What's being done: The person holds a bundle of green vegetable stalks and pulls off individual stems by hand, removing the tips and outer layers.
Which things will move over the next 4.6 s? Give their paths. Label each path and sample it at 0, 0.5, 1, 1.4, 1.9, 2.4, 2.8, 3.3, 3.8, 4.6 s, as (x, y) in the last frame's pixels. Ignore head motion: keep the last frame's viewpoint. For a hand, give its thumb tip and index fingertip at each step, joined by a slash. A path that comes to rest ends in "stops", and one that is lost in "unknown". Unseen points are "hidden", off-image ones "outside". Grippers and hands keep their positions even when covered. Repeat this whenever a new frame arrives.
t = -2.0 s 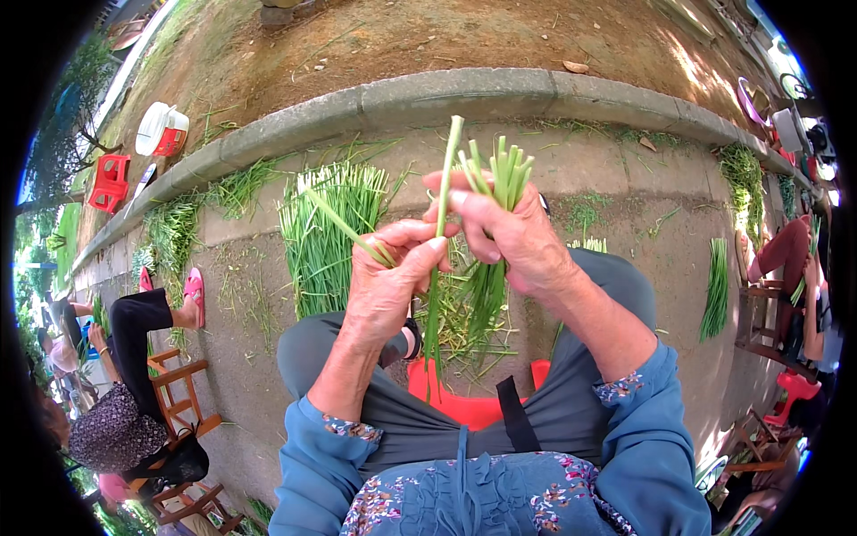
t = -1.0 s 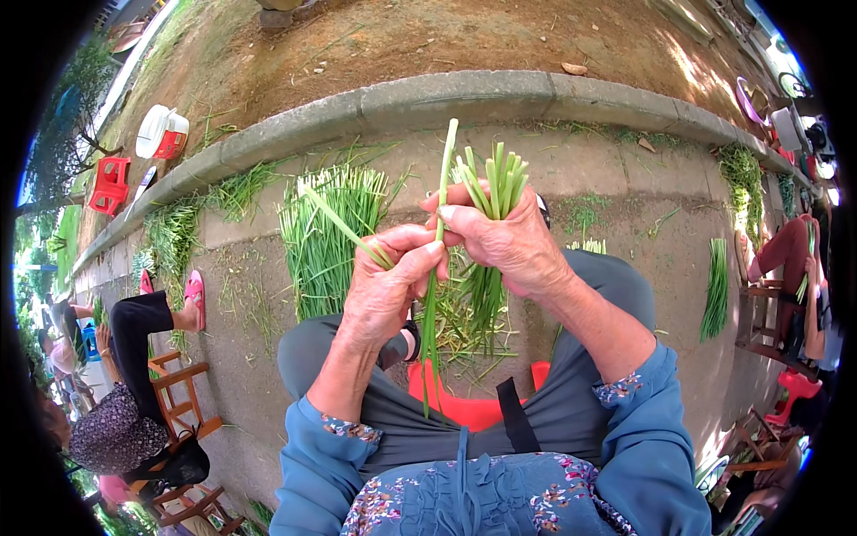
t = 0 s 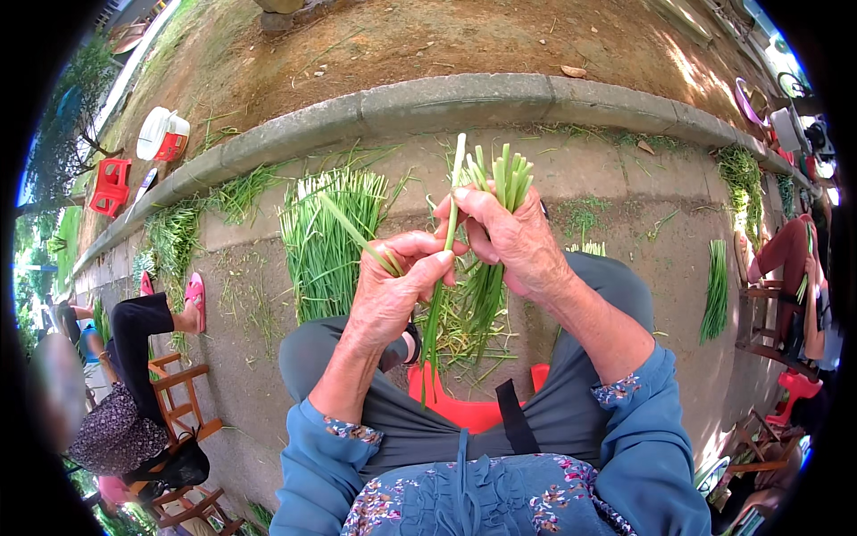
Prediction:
bundle of green stalks: (502, 218) (498, 220) (496, 222) (493, 223) (504, 217) (516, 213) (535, 201) (517, 211) (499, 218) (489, 227)
long green stalk with pale end: (447, 247) (440, 240) (439, 240) (430, 235) (432, 238) (431, 239) (427, 237) (415, 232) (417, 239) (433, 240)
single green stalk: (382, 260) (374, 258) (372, 257) (368, 257) (367, 256) (369, 259) (368, 258) (363, 252) (367, 252) (383, 255)
left hand: (445, 253)/(456, 248) (439, 245)/(450, 245) (440, 245)/(445, 248) (434, 240)/(438, 242) (434, 242)/(438, 240) (433, 244)/(439, 227) (427, 242)/(437, 229) (413, 232)/(433, 233) (407, 232)/(441, 246) (429, 241)/(449, 251)
right hand: (461, 198)/(441, 200) (452, 207)/(435, 205) (449, 211)/(435, 208) (443, 208)/(439, 202) (457, 196)/(456, 200) (473, 184)/(469, 192) (501, 163)/(490, 165) (477, 178)/(476, 205) (451, 205)/(437, 192) (441, 225)/(428, 222)

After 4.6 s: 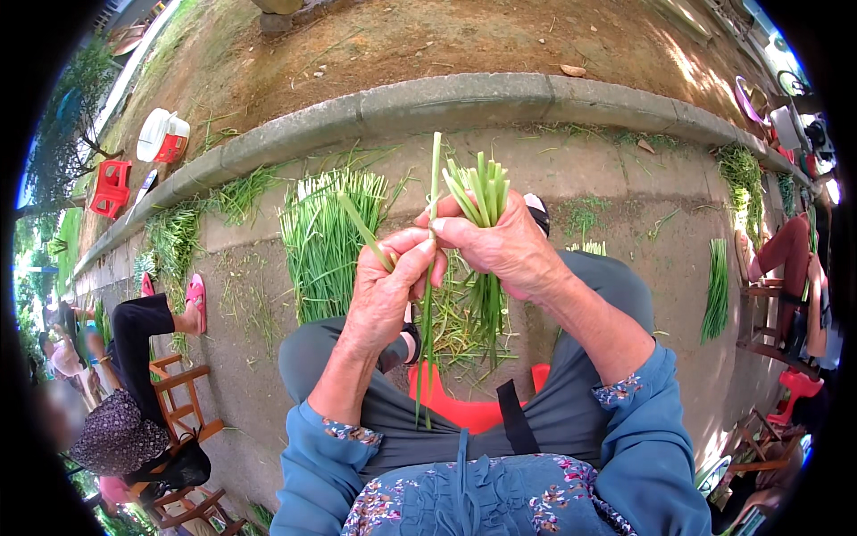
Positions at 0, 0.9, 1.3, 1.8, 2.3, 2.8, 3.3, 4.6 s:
bundle of green stalks: (487, 228) (505, 210) (496, 219) (502, 203) (523, 195) (508, 202) stops
long green stalk with pale end: (431, 241) (422, 241) (435, 236) (447, 230) (472, 198) (460, 206) (459, 215) (460, 227)
single green stalk: (382, 256) (370, 249) (385, 251) (400, 238) (413, 202) (402, 216) (400, 224) (399, 233)
left hand: (427, 241)/(447, 252) (418, 240)/(445, 240) (434, 238)/(457, 245) (449, 230)/(469, 238) (475, 201)/(487, 205) (462, 204)/(472, 217) (463, 220)/(470, 227) (462, 227)/(463, 236)
right hand: (439, 226)/(426, 223) (457, 187)/(453, 190) (447, 207)/(437, 203) (461, 175)/(448, 197) (484, 174)/(468, 162) (469, 185)/(453, 176) (473, 187)/(456, 185) (465, 195)/(450, 189)

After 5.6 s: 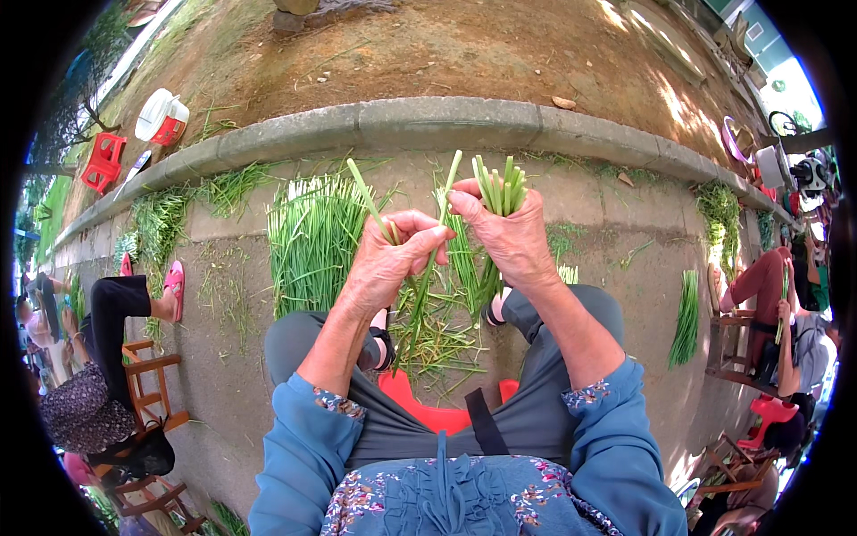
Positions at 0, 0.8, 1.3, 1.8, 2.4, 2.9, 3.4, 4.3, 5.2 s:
bundle of green stalks: (501, 218) (528, 205) (517, 212) (491, 224) stops
left hand: (441, 230)/(448, 235) (437, 228)/(447, 235) (429, 217)/(442, 219) (433, 226)/(446, 222) (435, 231)/(444, 219) (438, 232)/(448, 222) (438, 232)/(446, 222) (438, 232)/(444, 220) (434, 227)/(439, 230)
right hand: (456, 194)/(457, 194) (501, 166)/(493, 170) (489, 174)/(476, 190) (453, 206)/(440, 199) (448, 215)/(435, 209) (454, 208)/(441, 209) (453, 210)/(441, 211) (454, 202)/(456, 206) (451, 211)/(455, 217)

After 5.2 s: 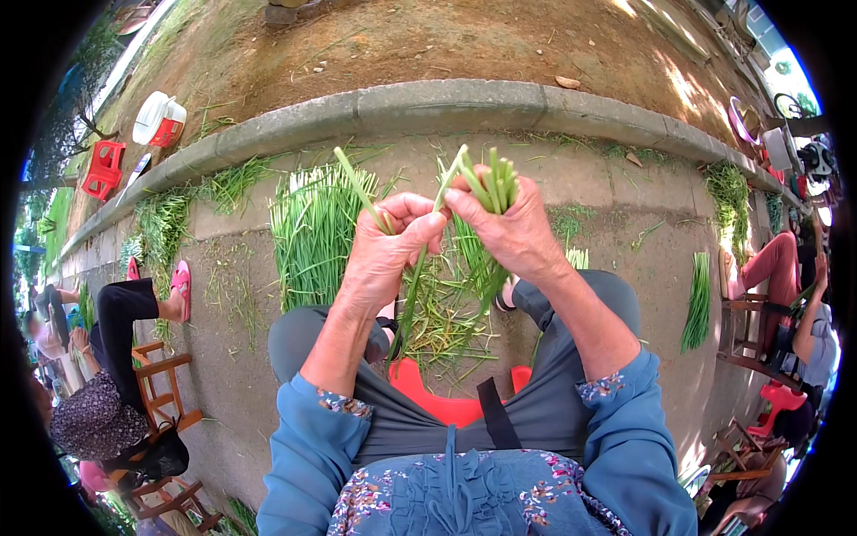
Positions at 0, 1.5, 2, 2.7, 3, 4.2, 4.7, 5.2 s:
bundle of green stalks: (497, 214) (474, 265) (480, 232) (489, 226) (499, 214) (491, 220) (504, 214) (505, 210)
long green stalk with pale end: (434, 217) (390, 213) (409, 216) (413, 217) (420, 214) (438, 224) (430, 219) (443, 223)
single green stalk: (379, 221) (337, 206) (355, 210) (358, 211) (365, 214) (376, 221) (375, 219) (387, 226)
left hand: (437, 214)/(442, 217) (383, 180)/(394, 182) (408, 193)/(418, 192) (414, 196)/(415, 195) (422, 200)/(424, 201) (441, 217)/(441, 220) (431, 206)/(439, 210) (444, 220)/(451, 222)
right hand: (454, 197)/(458, 203) (434, 282)/(454, 274) (433, 231)/(442, 236) (433, 223)/(440, 217) (447, 204)/(450, 209) (457, 207)/(460, 212) (460, 191)/(465, 207) (456, 187)/(454, 190)

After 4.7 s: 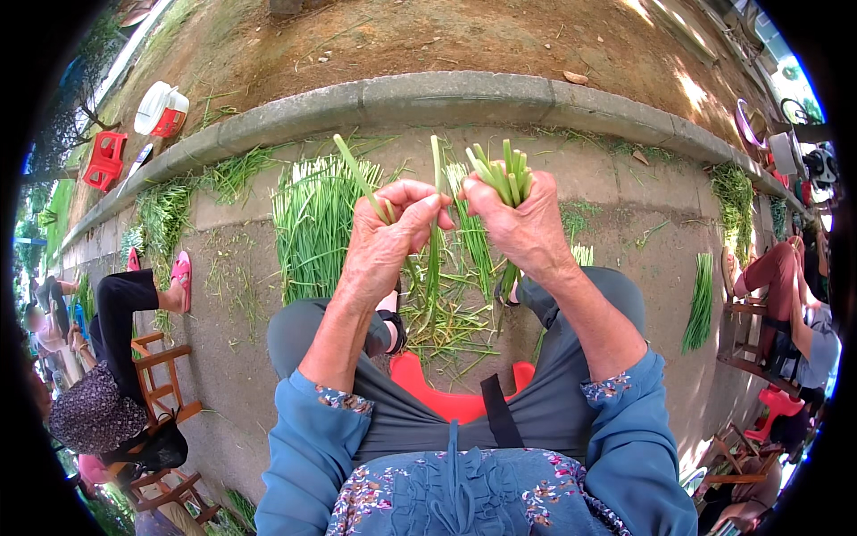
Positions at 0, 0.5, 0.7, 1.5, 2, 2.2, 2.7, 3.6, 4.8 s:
bundle of green stalks: (513, 209) (515, 205) (516, 204) (511, 201) (508, 209) (508, 207) (511, 208) (539, 192) (510, 205)
long green stalk with pale end: (437, 212) (450, 217) (448, 213) (449, 212) (451, 213) (452, 210) (434, 197) (400, 181) (454, 212)
single green stalk: (380, 212) (393, 218) (391, 217) (392, 219) (391, 220) (392, 221) (390, 216) (355, 200) (399, 215)
left hand: (438, 199)/(446, 203) (451, 214)/(458, 215) (449, 213)/(456, 215) (451, 212)/(456, 210) (454, 217)/(458, 217) (455, 214)/(457, 218) (435, 195)/(440, 200) (402, 182)/(408, 181) (457, 210)/(463, 218)
right hand: (468, 184)/(473, 200) (464, 180)/(462, 183) (463, 182)/(462, 180) (473, 193)/(470, 196) (474, 194)/(478, 198) (474, 195)/(478, 197) (471, 198)/(475, 197) (499, 182)/(502, 182) (470, 172)/(457, 184)

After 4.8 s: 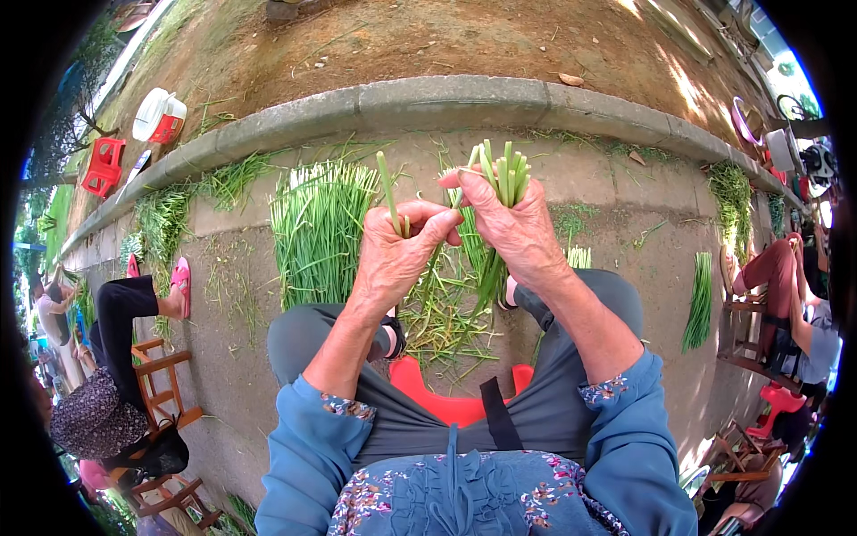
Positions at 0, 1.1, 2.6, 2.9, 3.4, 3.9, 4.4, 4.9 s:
bundle of green stalks: (505, 209) (486, 221) (489, 222) (513, 207) (525, 198) (519, 200) (498, 215) (515, 201)
long green stalk with pale end: (449, 217) hidden (433, 273) (444, 242) (440, 228) (436, 222) (447, 223) (476, 205)
single green stalk: (395, 221) (420, 239) (364, 214) (369, 211) (385, 229) (379, 226) (389, 227) (384, 220)
left hand: (452, 215)/(459, 222) (454, 265)/(474, 216) (403, 192)/(410, 201) (411, 195)/(414, 211) (444, 229)/(452, 226) (438, 220)/(450, 217) (450, 225)/(456, 226) (441, 220)/(444, 211)
right hand: (464, 178)/(452, 189) (439, 225)/(430, 222) (447, 221)/(450, 225) (467, 190)/(464, 195) (487, 166)/(478, 170) (468, 176)/(469, 191) (454, 188)/(440, 197) (485, 164)/(469, 193)

